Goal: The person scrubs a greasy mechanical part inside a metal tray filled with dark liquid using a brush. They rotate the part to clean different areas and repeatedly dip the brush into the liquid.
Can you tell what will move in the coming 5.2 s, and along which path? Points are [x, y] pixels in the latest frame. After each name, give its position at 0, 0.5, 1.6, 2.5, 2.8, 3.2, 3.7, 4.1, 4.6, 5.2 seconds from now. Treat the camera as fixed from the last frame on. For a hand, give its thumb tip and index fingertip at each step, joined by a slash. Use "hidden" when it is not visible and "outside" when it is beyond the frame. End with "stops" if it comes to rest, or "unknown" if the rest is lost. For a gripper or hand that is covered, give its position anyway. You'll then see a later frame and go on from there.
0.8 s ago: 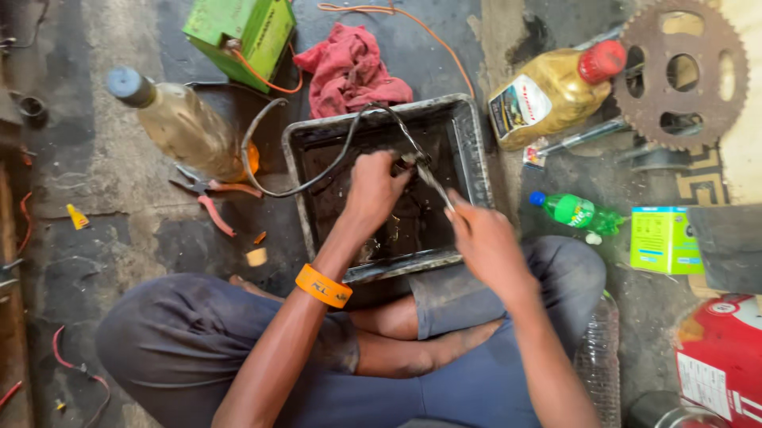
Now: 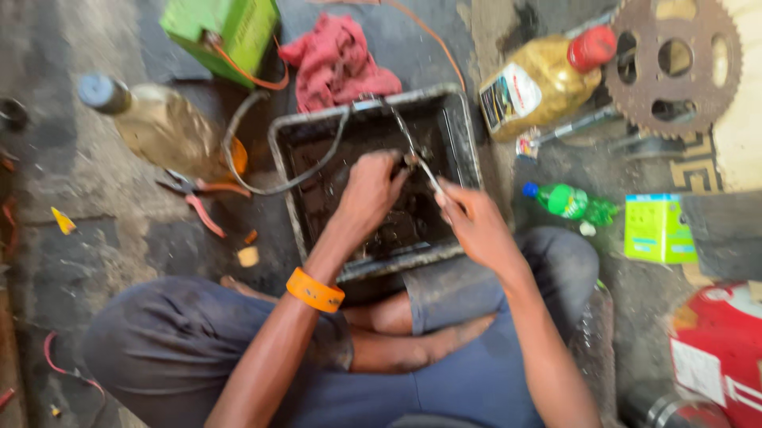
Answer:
small cleaning brush: [432, 181] [436, 178] [424, 165] [431, 166] [433, 173] [438, 158] [442, 163] [426, 175] [427, 173] [439, 176]
left hand: [408, 172]/[402, 163] [415, 169]/[411, 159] [406, 170]/[399, 164] [406, 177]/[390, 176] [406, 174]/[392, 173] [408, 171]/[392, 173] [403, 173]/[389, 173] [407, 168]/[391, 169] [409, 174]/[396, 173] [409, 176]/[394, 177]
right hand: [433, 192]/[428, 182] [443, 191]/[441, 170] [437, 197]/[429, 200] [446, 197]/[445, 176] [443, 196]/[442, 177] [452, 185]/[453, 170] [451, 193]/[448, 184] [437, 191]/[438, 176] [439, 196]/[437, 185] [454, 193]/[453, 192]

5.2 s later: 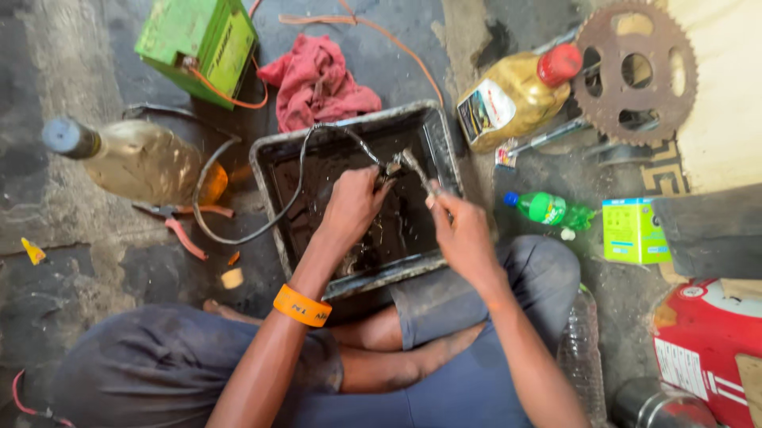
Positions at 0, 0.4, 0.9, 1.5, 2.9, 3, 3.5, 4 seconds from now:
small cleaning brush: [421, 176] [425, 168] [422, 165] [414, 160] [387, 199] [392, 210] [419, 233] [406, 197]
greasy stator coil with cable: [373, 216] [374, 214] [370, 208] [368, 201] [366, 186] [366, 191] [369, 189] [376, 179]
left hand: [391, 177]/[377, 178] [391, 175]/[373, 178] [390, 168]/[375, 170] [387, 167]/[370, 170] [365, 175]/[345, 178] [363, 169]/[344, 169] [342, 177]/[331, 172] [348, 164]/[338, 166]
right hand: [438, 192]/[436, 191] [434, 185]/[437, 193] [432, 184]/[428, 174] [425, 187]/[418, 184] [400, 222]/[396, 212] [407, 219]/[402, 210] [433, 241]/[429, 231] [423, 219]/[418, 213]

